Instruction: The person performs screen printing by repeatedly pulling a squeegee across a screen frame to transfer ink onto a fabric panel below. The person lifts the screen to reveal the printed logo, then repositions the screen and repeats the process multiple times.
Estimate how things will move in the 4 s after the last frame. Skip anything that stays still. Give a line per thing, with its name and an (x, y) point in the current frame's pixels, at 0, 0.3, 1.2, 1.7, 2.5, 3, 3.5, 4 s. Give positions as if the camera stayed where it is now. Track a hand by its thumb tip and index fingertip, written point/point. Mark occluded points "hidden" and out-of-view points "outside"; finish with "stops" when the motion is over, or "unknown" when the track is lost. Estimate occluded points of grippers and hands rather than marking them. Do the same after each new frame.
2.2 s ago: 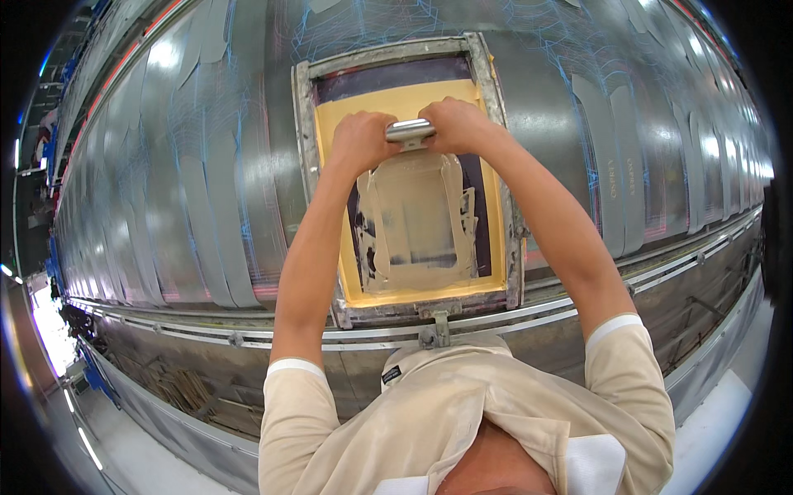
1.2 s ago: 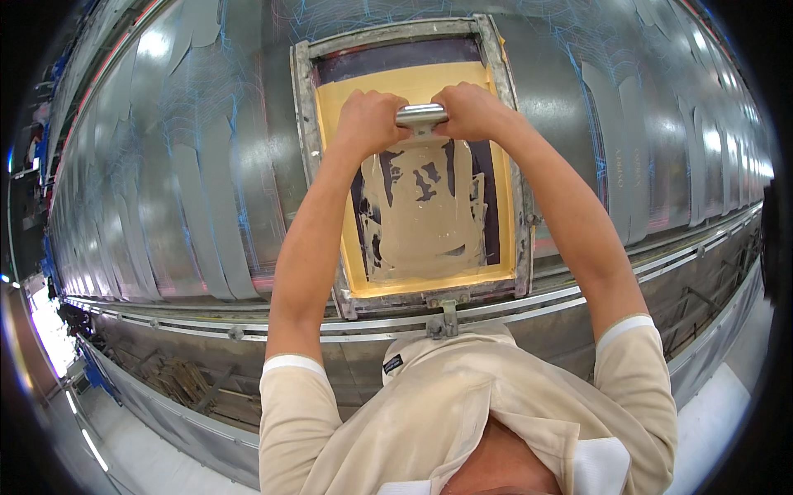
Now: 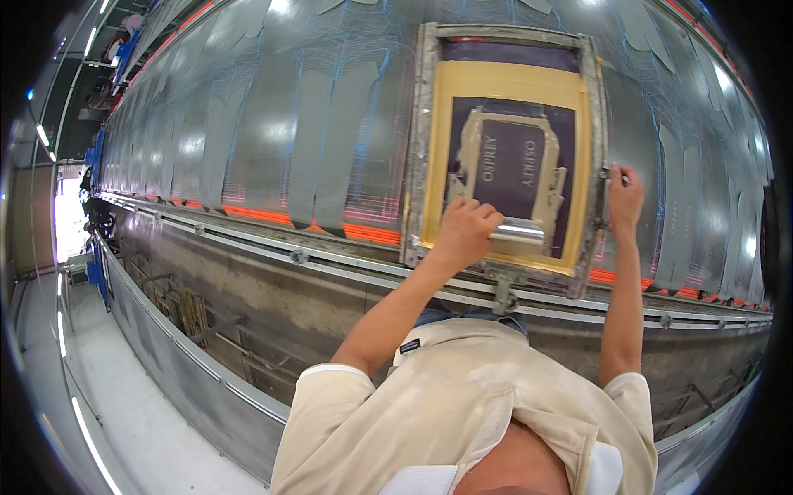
metal-handled squeegee: (511, 231) (367, 204) (364, 114) (354, 198) (303, 203) stops
screen printing frame with yellow tape: (508, 158) (376, 135) (361, 130) stops
left hand: (483, 233)/(494, 219) (358, 213)/(360, 203) (350, 121)/(351, 113) (337, 207)/(345, 193) (292, 207)/(303, 193) stops
right hand: (610, 163)/(608, 169) (482, 136)/(486, 145) (497, 168)/(504, 163) (596, 301)/(604, 295) (605, 316)/(607, 312) (600, 323)/(603, 316) stops

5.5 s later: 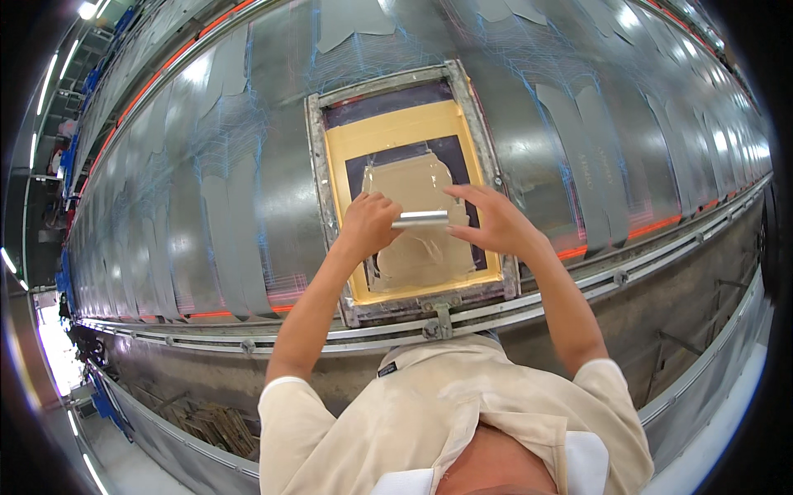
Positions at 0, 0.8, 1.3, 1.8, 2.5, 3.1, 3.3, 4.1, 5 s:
metal-handled squeegee: (418, 219) (426, 233) (410, 165) (418, 214) (425, 285) (404, 175) (431, 244) (431, 263) (414, 187)
left hand: (399, 227)/(395, 220) (410, 237)/(406, 231) (398, 179)/(391, 171) (403, 223)/(401, 212) (404, 296)/(413, 281) (390, 188)/(391, 175) (410, 258)/(418, 243) (418, 275)/(419, 262) (401, 197)/(400, 189)
right hand: (458, 226)/(455, 198) (447, 234)/(443, 224) (430, 175)/(430, 166) (436, 223)/(437, 210) (502, 165)/(507, 170) (502, 167)/(507, 175) (511, 156)/(518, 166) (502, 160)/(506, 166) (436, 193)/(434, 183)

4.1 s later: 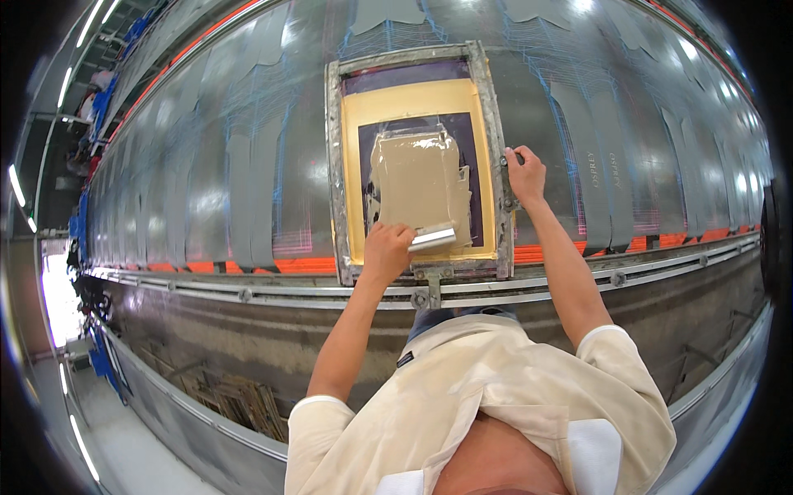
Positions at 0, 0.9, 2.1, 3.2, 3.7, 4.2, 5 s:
metal-handled squeegee: (425, 239) (418, 163) (422, 207) (410, 143) (433, 251) (413, 239) (367, 258)
screen printing frame with yellow tape: (419, 163) (409, 167) (409, 167) (413, 165) (420, 168) (415, 161) (440, 133)
left hand: (411, 249)/(413, 236) (404, 171)/(403, 164) (406, 210)/(404, 201) (396, 153)/(398, 140) (412, 265)/(420, 247) (400, 248)/(401, 236) (365, 260)/(368, 244)
right hand: (508, 149)/(513, 156) (438, 172)/(437, 162) (440, 215)/(441, 202) (506, 156)/(514, 164) (509, 152)/(514, 158) (499, 157)/(501, 160) (479, 166)/(479, 163)

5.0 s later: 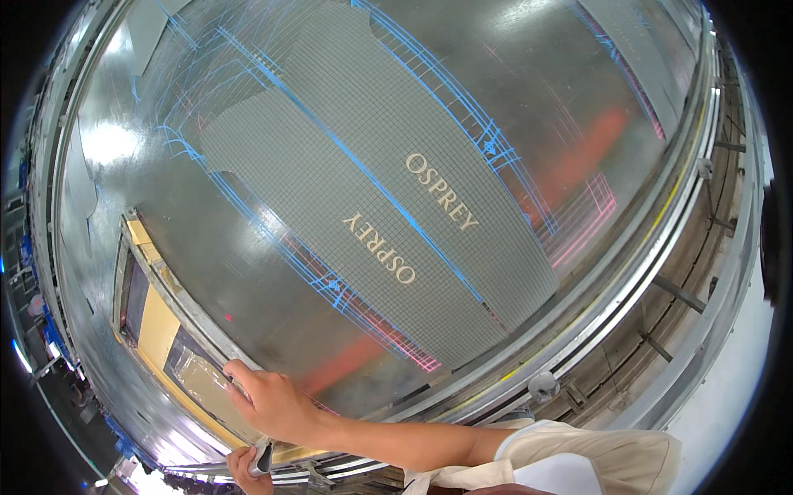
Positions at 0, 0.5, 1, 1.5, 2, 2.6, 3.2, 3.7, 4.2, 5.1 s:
metal-handled squeegee: (260, 458) (255, 467) (251, 466) (258, 459) (283, 434) (175, 341) (263, 421) (183, 344) (263, 423) (222, 446)
screen printing frame with yellow tape: (188, 359) (187, 356) (187, 354) (193, 367) (217, 362) (219, 368) (219, 368) (219, 368) (219, 368) (186, 400)
left hand: (262, 457)/(252, 449) (261, 460)/(250, 453) (259, 462)/(248, 453) (262, 464)/(252, 452) (279, 441)/(267, 437) (183, 355)/(172, 344) (258, 424)/(247, 422) (191, 360)/(181, 351) (263, 428)/(249, 423) (226, 452)/(218, 449)
right hand: (229, 387)/(232, 371) (228, 396)/(228, 374) (225, 396)/(228, 374) (229, 392)/(230, 363) (251, 333)/(263, 314) (187, 349)/(181, 332) (278, 417)/(264, 410) (198, 350)/(192, 337) (246, 404)/(242, 381) (196, 376)/(208, 369)

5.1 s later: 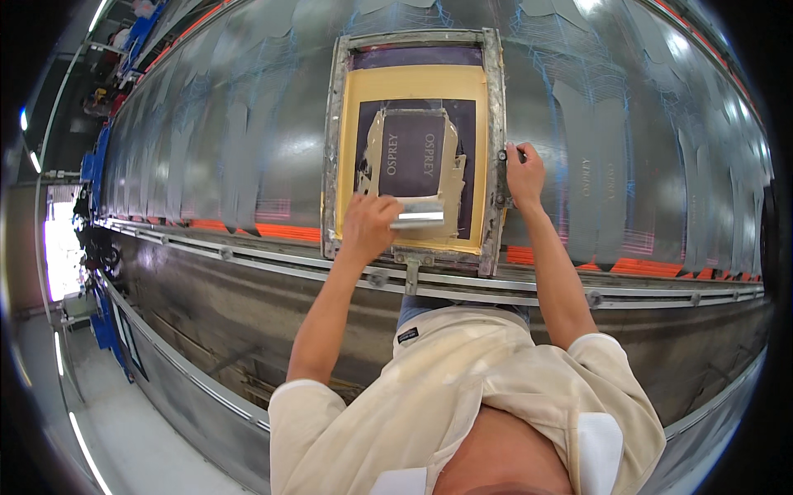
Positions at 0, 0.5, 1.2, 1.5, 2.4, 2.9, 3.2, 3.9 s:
metal-handled squeegee: (413, 215) (402, 203) (406, 128) (408, 207) (405, 208) (409, 214) (320, 201) (268, 193)
screen printing frame with yellow tape: (415, 148) (412, 150) (397, 147) (397, 147) (397, 147) (421, 154) (336, 147) (291, 152)
left hand: (394, 226)/(401, 213) (379, 208)/(390, 196) (394, 139)/(394, 128) (390, 207)/(391, 198) (387, 208)/(390, 195) (384, 222)/(387, 209) (308, 208)/(309, 196) (258, 195)/(260, 189)
right hand: (511, 148)/(514, 156) (508, 147)/(513, 153) (423, 144)/(427, 135) (425, 212)/(427, 201) (417, 211)/(421, 193) (519, 144)/(523, 158) (419, 135)/(426, 146) (351, 140)/(363, 146)

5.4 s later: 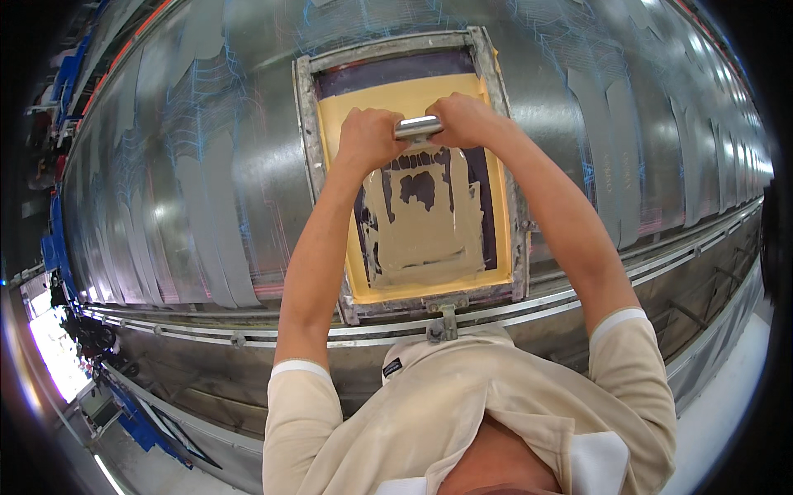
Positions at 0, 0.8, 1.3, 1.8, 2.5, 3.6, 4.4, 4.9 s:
metal-handled squeegee: (416, 127) (440, 248) (358, 253) (270, 289) (237, 172) (246, 169) (268, 275) (175, 275)
screen printing frame with yellow tape: (413, 176) (414, 175) (343, 182) (253, 200) (251, 207) (251, 207) (263, 204) (169, 224)
left hand: (404, 142)/(398, 135) (414, 257)/(422, 242) (337, 263)/(342, 247) (261, 300)/(259, 288) (234, 187)/(231, 175) (240, 185)/(237, 173) (256, 281)/(253, 270) (175, 280)/(172, 275)
right hand: (438, 139)/(439, 128) (524, 150)/(533, 150) (451, 154)/(459, 159) (325, 171)/(339, 174) (249, 184)/(254, 169) (259, 177)/(261, 167) (341, 173)/(358, 176) (206, 208)/(217, 206)

